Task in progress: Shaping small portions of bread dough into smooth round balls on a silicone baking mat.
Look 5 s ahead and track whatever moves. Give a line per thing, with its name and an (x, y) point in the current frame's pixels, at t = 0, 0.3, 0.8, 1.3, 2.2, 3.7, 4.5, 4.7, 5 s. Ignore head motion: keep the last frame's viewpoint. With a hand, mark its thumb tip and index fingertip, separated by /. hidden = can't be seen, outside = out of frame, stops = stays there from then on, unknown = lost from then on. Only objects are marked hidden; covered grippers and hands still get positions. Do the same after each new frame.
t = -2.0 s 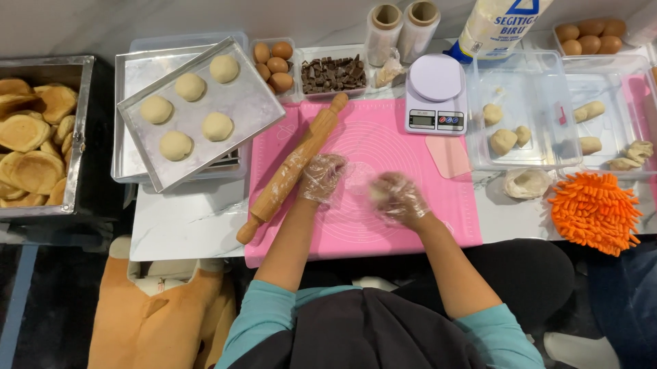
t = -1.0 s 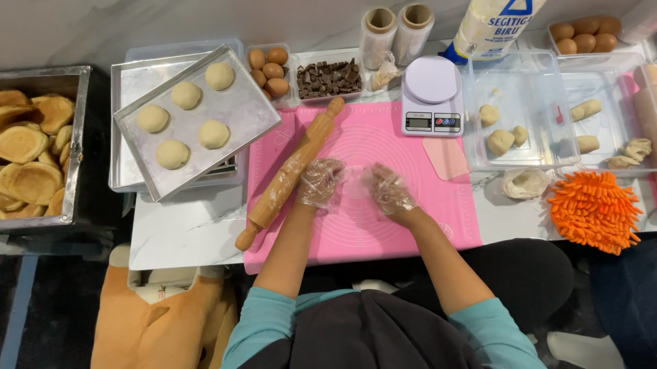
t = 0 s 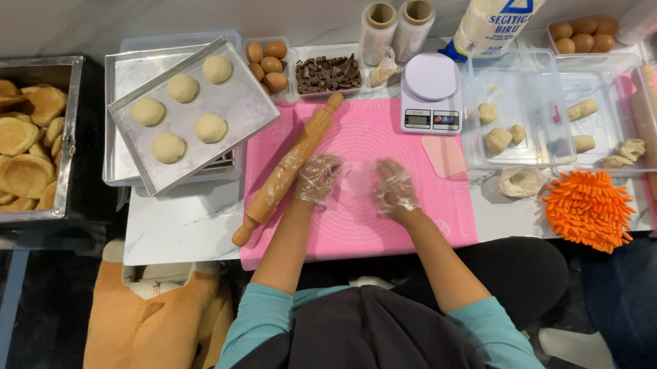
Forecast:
small ball of bread dough: (387, 172) (387, 185) (382, 190) (393, 180) (375, 195) (391, 183) (388, 173) (376, 190) (375, 187)
right hand: (370, 191)/(375, 174) (370, 190)/(378, 178) (374, 216)/(368, 180) (376, 196)/(384, 176) (371, 202)/(373, 176) (370, 197)/(382, 166) (369, 199)/(370, 187) (374, 206)/(374, 177) (365, 204)/(365, 177)

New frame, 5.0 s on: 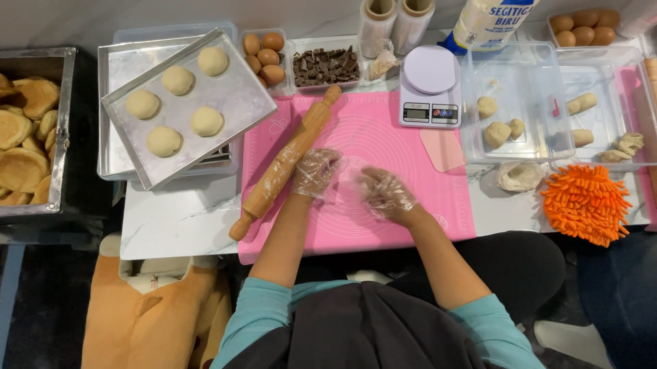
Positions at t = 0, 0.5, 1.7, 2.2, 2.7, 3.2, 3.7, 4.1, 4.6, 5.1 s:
small ball of bread dough: (373, 182) (395, 174) hidden (390, 182) (386, 185) (383, 189) (380, 172) (378, 175) (375, 179) (372, 168)
left hand: (338, 163)/(339, 158) (339, 162)/(339, 158) (337, 162)/(338, 157) (338, 163)/(338, 160) (338, 163)/(338, 159) (338, 162)/(339, 159) (337, 164)/(338, 160) (337, 163)/(337, 159) (336, 163)/(337, 157) (359, 176)/(357, 145)
right hand: (363, 199)/(362, 172) (372, 187)/(378, 163) (369, 196)/(367, 172) (377, 182)/(380, 167) (369, 188)/(369, 173) (369, 195)/(376, 179) (374, 181)/(377, 176) (378, 192)/(376, 183) (368, 196)/(373, 168) (355, 194)/(392, 156)

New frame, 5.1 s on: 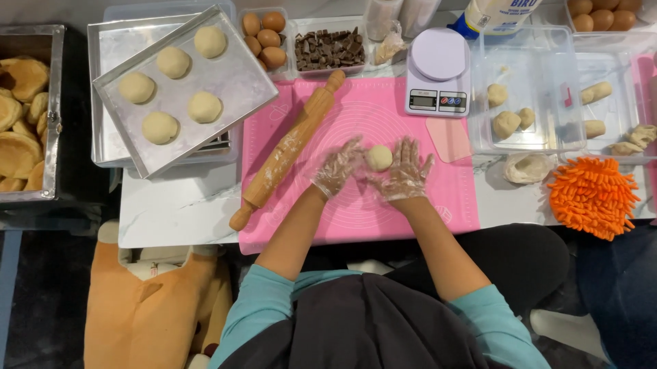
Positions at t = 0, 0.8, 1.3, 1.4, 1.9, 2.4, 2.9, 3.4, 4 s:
left hand: (365, 166)/(364, 134) (364, 160)/(362, 134) (354, 158)/(357, 142) (351, 157)/(355, 141) (370, 164)/(373, 137) (367, 162)/(374, 132) (362, 166)/(363, 141) (354, 165)/(353, 139) (365, 171)/(359, 137)
right hand: (361, 185)/(400, 145) (353, 190)/(391, 152) (354, 190)/(359, 153) (352, 192)/(357, 158) (361, 198)/(363, 169) (364, 201)/(363, 166) (372, 192)/(383, 146) (359, 181)/(383, 146) (363, 180)/(396, 145)

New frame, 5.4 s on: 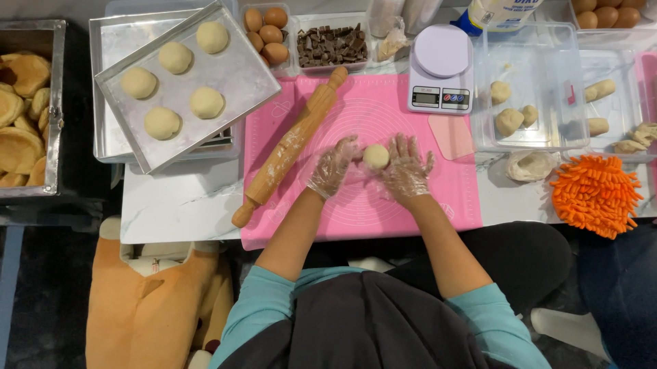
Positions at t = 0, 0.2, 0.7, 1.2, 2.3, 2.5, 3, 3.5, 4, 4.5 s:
left hand: (358, 158)/(360, 135) (366, 156)/(369, 148) (356, 157)/(357, 135) (361, 171)/(365, 151) (361, 165)/(359, 142) (364, 172)/(362, 140) (370, 172)/(370, 150) (364, 175)/(370, 152) (368, 166)/(365, 135) (336, 149)/(359, 135)
right hand: (378, 173)/(394, 140) (367, 182)/(394, 147) (368, 175)/(381, 139) (366, 184)/(395, 150) (360, 184)/(385, 148) (358, 180)/(389, 147) (368, 188)/(394, 152) (368, 184)/(394, 147) (367, 179)/(390, 145) (361, 180)/(379, 156)

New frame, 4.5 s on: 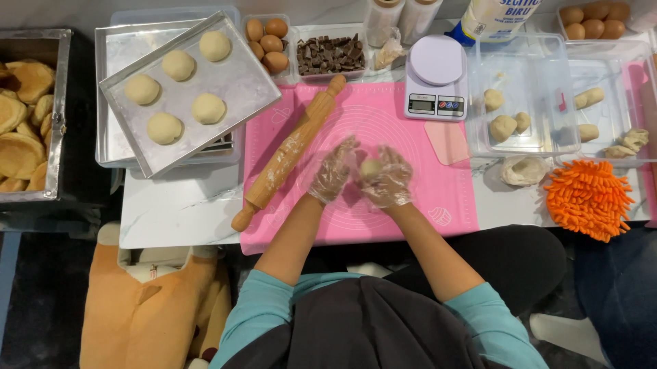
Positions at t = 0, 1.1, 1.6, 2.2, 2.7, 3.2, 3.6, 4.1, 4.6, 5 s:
small ball of bread dough: (371, 169) hidden hidden (398, 169) (398, 171) (397, 172) hidden hidden hidden hidden
left hand: (335, 152)/(358, 138) (343, 163)/(342, 149) stops
right hand: (360, 183)/(378, 159) (385, 192)/(378, 176) (381, 164)/(397, 158) (384, 174)/(399, 156) (370, 168)/(373, 159) (387, 180)/(392, 172) (390, 173)/(393, 161) (377, 196)/(376, 172) (381, 173)/(394, 160) (369, 175)/(383, 157)

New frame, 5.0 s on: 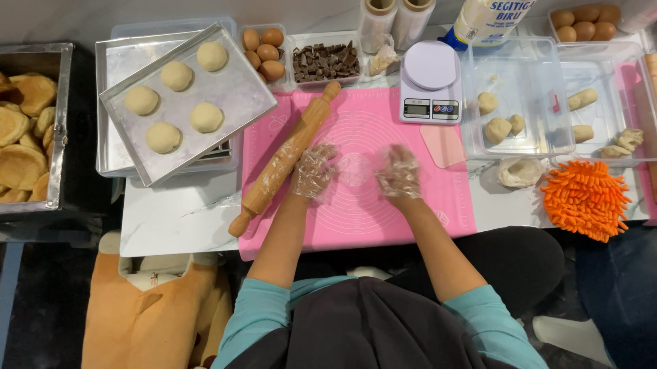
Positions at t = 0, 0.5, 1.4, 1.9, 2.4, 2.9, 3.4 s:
small ball of bread dough: hidden (375, 182) (386, 178) (391, 176) (387, 179) (383, 181) hidden
right hand: (366, 180)/(380, 162) (366, 188)/(366, 171) (375, 183)/(373, 165) (394, 182)/(404, 173) (385, 175)/(393, 155) (374, 194)/(379, 172) (381, 177)/(377, 161)

